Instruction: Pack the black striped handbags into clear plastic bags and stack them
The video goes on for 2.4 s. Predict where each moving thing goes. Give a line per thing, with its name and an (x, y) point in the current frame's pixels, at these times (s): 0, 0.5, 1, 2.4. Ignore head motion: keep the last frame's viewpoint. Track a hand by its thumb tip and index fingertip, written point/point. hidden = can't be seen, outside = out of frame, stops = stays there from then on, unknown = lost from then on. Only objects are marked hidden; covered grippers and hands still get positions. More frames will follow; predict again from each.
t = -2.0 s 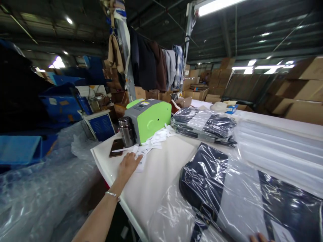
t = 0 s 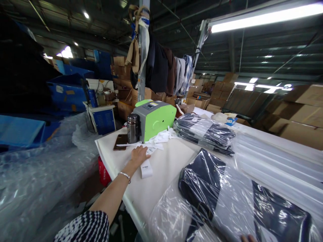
white barcode label: (146, 169) (147, 167) (181, 176) (223, 224)
left hand: (149, 155)/(147, 151) (145, 166)/(138, 172) (175, 180)/(175, 180) (214, 225)/(211, 212)

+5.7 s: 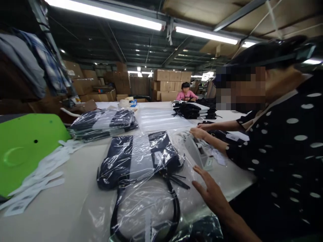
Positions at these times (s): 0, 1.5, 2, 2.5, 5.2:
black striped handbag in clear plastic bag: (141, 159) (141, 153) (140, 149) (141, 161) hidden
right hand: (192, 180)/(192, 168) (154, 134)/(159, 130) (154, 134)/(159, 131) (149, 144)/(152, 137) unknown

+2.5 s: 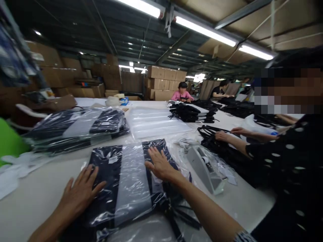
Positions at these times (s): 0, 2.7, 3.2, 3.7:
black striped handbag in clear plastic bag: (132, 183) hidden (131, 159) (132, 160)

